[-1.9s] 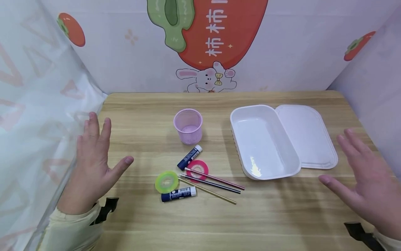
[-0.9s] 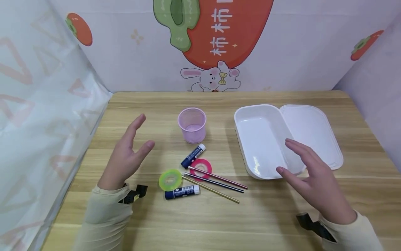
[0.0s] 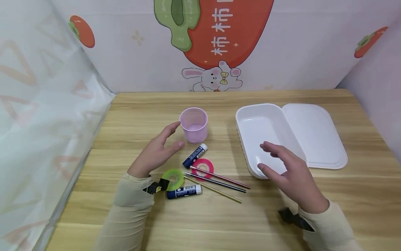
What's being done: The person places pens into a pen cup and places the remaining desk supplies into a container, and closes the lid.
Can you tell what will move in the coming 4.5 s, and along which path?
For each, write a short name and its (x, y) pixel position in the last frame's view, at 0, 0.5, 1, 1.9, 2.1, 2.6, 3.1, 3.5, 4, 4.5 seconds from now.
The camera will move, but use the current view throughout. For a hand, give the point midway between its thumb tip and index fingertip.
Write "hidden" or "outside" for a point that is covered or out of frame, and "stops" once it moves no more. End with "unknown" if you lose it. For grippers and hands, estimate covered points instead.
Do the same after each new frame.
purple plastic pen cup: (194, 125) (194, 125) (193, 126) (186, 129) stops
left hand: (182, 131) (185, 129) (184, 130) (175, 130) (173, 131) (171, 129) (174, 125) stops
right hand: (262, 157) (253, 163) (237, 174) (223, 180) (223, 181) (221, 180) (220, 179) stops

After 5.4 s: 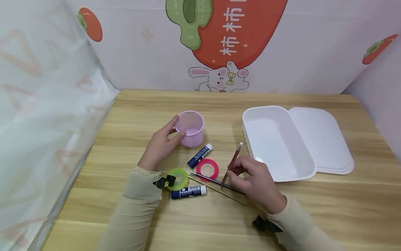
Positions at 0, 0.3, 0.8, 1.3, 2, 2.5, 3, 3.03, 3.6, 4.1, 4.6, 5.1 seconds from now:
red pencil: (232, 165) (230, 161) (225, 148) (220, 132) (220, 119) (218, 109) (212, 108) (212, 108) (206, 116) (203, 122) (204, 122) (200, 126)
right hand: (229, 173) (228, 170) (222, 156) (215, 141) (215, 126) (213, 117) (208, 114) (208, 115) (203, 120) (201, 125) stops

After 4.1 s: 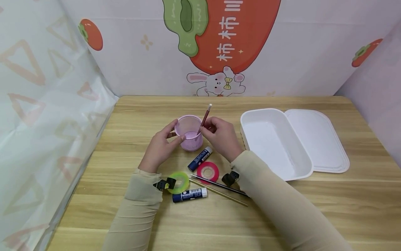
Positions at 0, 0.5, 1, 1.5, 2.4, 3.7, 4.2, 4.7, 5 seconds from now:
right hand: (201, 128) (200, 130) (201, 130) (206, 135) (208, 158) (211, 187) (213, 189) stops

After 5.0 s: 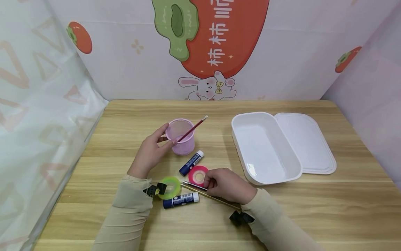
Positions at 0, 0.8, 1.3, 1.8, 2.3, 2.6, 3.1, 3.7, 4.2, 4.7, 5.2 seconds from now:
black pencil: (210, 190) (210, 190) (211, 188) (213, 181) (213, 168) (213, 165) (212, 162) (213, 155) (215, 150) (215, 144) (214, 140)
right hand: (207, 192) (207, 191) (206, 189) (211, 182) (212, 172) (211, 167) (211, 162) (213, 156) (217, 151) (216, 144) (215, 140)

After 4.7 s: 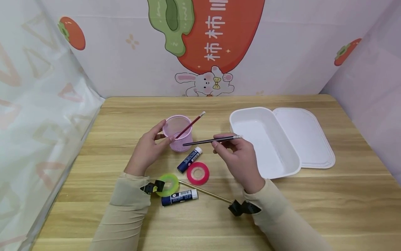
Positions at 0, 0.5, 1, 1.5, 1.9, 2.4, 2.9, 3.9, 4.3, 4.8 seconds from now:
black pencil: (212, 141) (211, 136) (207, 131) (202, 129) (200, 129) (200, 129) (198, 131) (189, 132) (179, 136) (179, 136)
right hand: (213, 141) (212, 136) (208, 130) (202, 128) (200, 128) (201, 128) (198, 131) (196, 133) (196, 133) (194, 143)

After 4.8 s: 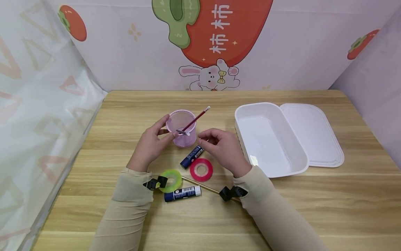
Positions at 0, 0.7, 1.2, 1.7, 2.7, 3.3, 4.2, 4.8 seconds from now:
gold pencil: (212, 190) (212, 190) (212, 190) (212, 190) (212, 188) (213, 186) (216, 187) (217, 184)
right hand: (198, 140) (198, 161) (202, 179) (207, 190) (209, 190) (213, 190) (217, 190) (218, 187)

